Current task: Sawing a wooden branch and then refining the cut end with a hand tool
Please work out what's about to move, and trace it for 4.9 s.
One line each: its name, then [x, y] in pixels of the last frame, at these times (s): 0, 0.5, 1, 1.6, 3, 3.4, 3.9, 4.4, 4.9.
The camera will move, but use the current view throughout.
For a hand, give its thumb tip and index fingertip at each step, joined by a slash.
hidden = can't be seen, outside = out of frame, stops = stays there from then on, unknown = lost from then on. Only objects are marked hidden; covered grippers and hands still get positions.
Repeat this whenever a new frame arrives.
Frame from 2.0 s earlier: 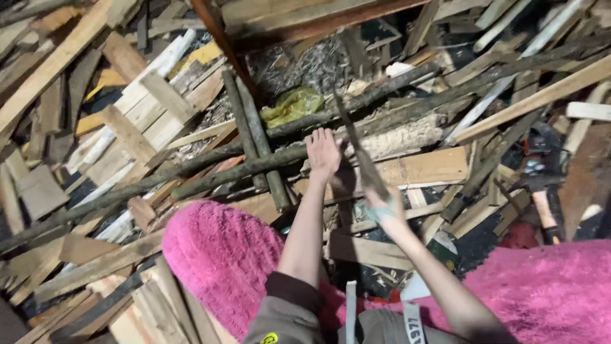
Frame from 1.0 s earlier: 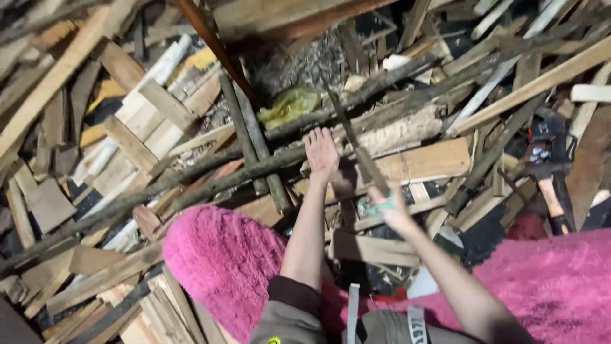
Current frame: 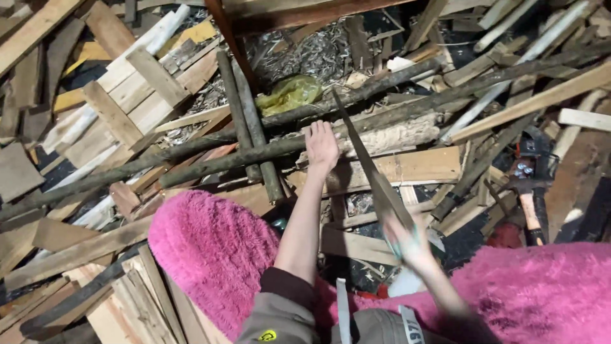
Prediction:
hand saw with teal string on handle: [376, 182] [385, 194] [385, 204] [378, 208] [359, 158] [361, 159] [363, 155] [363, 159] [358, 157]
short bark-covered branch section: [252, 156] [259, 153] [256, 153] [252, 154] [259, 155] [257, 156] [256, 154] [251, 158] [233, 111]
left hand: [339, 140]/[329, 129] [333, 133]/[329, 126] [341, 137]/[329, 126] [334, 140]/[323, 129] [299, 139]/[290, 154] [280, 141]/[272, 158] [284, 138]/[276, 151] [269, 134]/[274, 143] [289, 108]/[283, 112]
right hand: [382, 217]/[383, 219] [402, 254]/[401, 263] [398, 259]/[399, 266] [389, 283]/[388, 272] [362, 192]/[364, 206] [364, 198]/[365, 210] [366, 199]/[367, 211] [369, 199]/[370, 211] [369, 203]/[368, 211]

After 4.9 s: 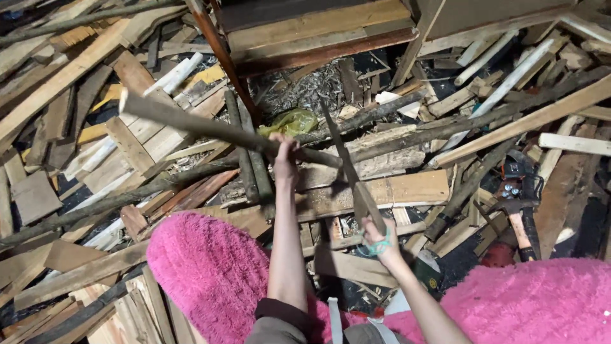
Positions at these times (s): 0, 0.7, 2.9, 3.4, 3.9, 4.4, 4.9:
hand saw with teal string on handle: [352, 178] [416, 193] hidden hidden hidden hidden hidden
short bark-covered branch section: [239, 137] [247, 140] [281, 142] [289, 140] [277, 100] [284, 146] [283, 143]
machete with long dark handle: hidden hidden hidden hidden [588, 244] [447, 236] [347, 212]
left hand: [289, 133]/[283, 137] [271, 143]/[261, 148] [277, 144]/[289, 131] [302, 134]/[287, 121] [271, 89]/[268, 64] [279, 93]/[264, 84] [280, 97]/[281, 105]
right hand: [364, 221]/[363, 228] [401, 203]/[405, 210] unknown

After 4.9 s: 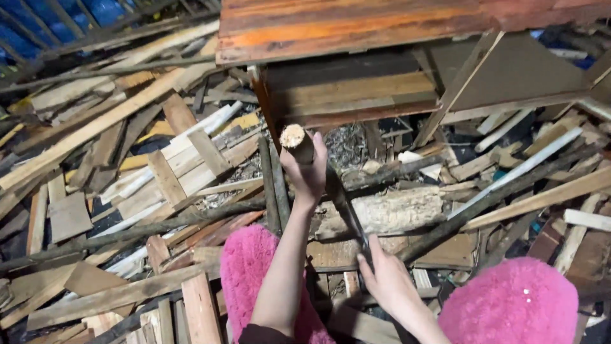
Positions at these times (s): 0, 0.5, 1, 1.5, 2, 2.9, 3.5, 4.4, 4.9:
short bark-covered branch section: [317, 172] [313, 166] [303, 161] [307, 161] [313, 159] [305, 154] [304, 155] [302, 154] [319, 147]
left hand: [319, 134]/[320, 141] [318, 136]/[318, 138] [310, 136]/[309, 141] [306, 138]/[299, 132] [318, 135]/[316, 130] [302, 129]/[301, 123] [303, 132]/[307, 130] [295, 130]/[288, 128] [321, 133]/[317, 124]
right hand: [363, 259]/[369, 249] [364, 261]/[363, 247] [364, 264]/[365, 247] [353, 261]/[354, 246] [357, 255]/[365, 238] [358, 261]/[362, 253] [349, 246]/[346, 240] [351, 250]/[348, 245] [355, 244]/[354, 240]

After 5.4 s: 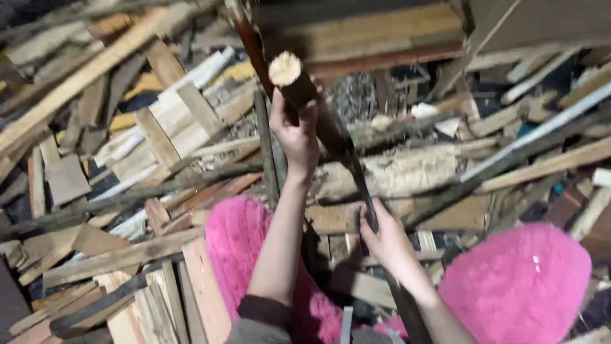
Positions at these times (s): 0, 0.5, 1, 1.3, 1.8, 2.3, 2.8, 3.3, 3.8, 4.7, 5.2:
short bark-covered branch section: [314, 115] [319, 120] [312, 116] [311, 121] [312, 111] [315, 109] [307, 117] [314, 123] [324, 132] [341, 141] [341, 142]
machete with long dark handle: [371, 216] [368, 215] [371, 212] [368, 215] [371, 213] [372, 215] [370, 216] [371, 220] [375, 217] [381, 208] [379, 212]
left hand: [315, 97]/[303, 79] [326, 100]/[309, 85] [310, 121]/[302, 76] [286, 114]/[308, 89] [301, 103]/[314, 92] [313, 107]/[313, 86] [304, 124]/[313, 89] [330, 104]/[319, 96] [343, 117]/[334, 106] [351, 115]/[347, 112] [347, 115]/[336, 104]
right hand: [360, 219]/[361, 213] [364, 215]/[364, 211] [365, 219]/[361, 208] [363, 222]/[362, 210] [362, 218]/[360, 206] [364, 220]/[362, 206] [360, 222]/[359, 206] [361, 226]/[361, 225] [365, 226]/[364, 219] [380, 211]/[380, 214] [373, 224]/[372, 236]

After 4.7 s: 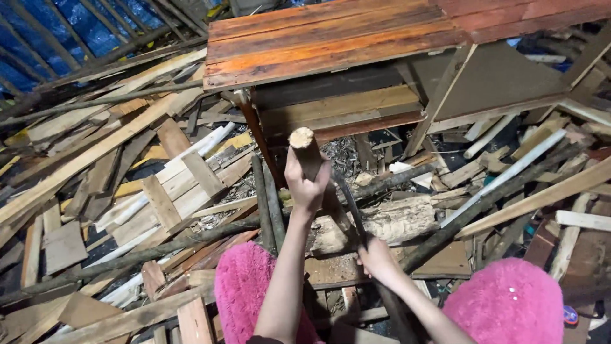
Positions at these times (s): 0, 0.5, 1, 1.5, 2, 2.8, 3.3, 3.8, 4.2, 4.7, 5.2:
short bark-covered branch section: [323, 183] [323, 184] [322, 184] [313, 182] [313, 182] [303, 178] [302, 174] [309, 177] [314, 184] [309, 178] [306, 180]
machete with long dark handle: [365, 247] [363, 252] [359, 260] [359, 252] [357, 254] [357, 241] [358, 251] [357, 255] [364, 228] [357, 249] [358, 251]
left hand: [331, 162]/[327, 159] [327, 162]/[317, 153] [331, 164]/[318, 152] [320, 158]/[309, 146] [314, 148]/[309, 150] [307, 150]/[296, 148] [304, 148]/[293, 150] [318, 154]/[305, 160] [318, 160]/[301, 155] [318, 164]/[291, 152] [314, 159]/[298, 154]
right hand: [364, 250]/[364, 253] [358, 263]/[358, 276] [358, 265]/[358, 261] [368, 258]/[369, 260] [351, 259]/[356, 272] [352, 236]/[350, 247] [353, 242]/[348, 250] [350, 257]/[352, 260] [359, 227]/[359, 236] [355, 258]/[353, 252] [356, 253]/[355, 252]

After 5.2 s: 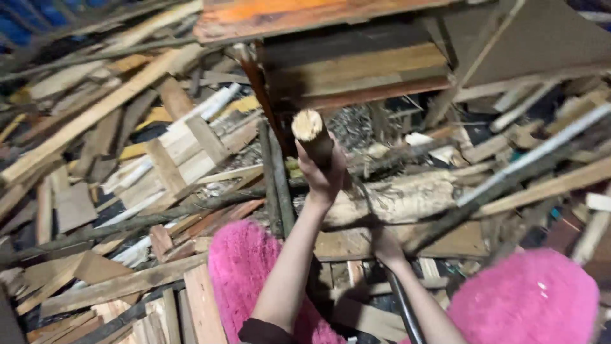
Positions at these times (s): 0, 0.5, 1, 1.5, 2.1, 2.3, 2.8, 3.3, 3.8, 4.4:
short bark-covered branch section: [329, 162] [335, 167] [329, 160] [321, 155] [338, 155] [337, 160] [342, 165] [339, 157] [343, 165] [331, 165]
left hand: [340, 139]/[321, 133] [347, 141]/[343, 149] [335, 133]/[328, 137] [326, 128]/[311, 131] [338, 127]/[326, 125] [336, 128]/[321, 128] [354, 140]/[345, 136] [349, 129]/[345, 144] [355, 144]/[348, 153] [353, 147]/[325, 126]
right hand: [376, 237]/[376, 236] [375, 231]/[375, 232] [385, 240]/[379, 234] [375, 239]/[374, 227] [370, 243]/[374, 241] [372, 233]/[373, 241] [376, 238]/[377, 242] [379, 237]/[378, 232] [380, 238]/[379, 215] [372, 238]/[370, 240]

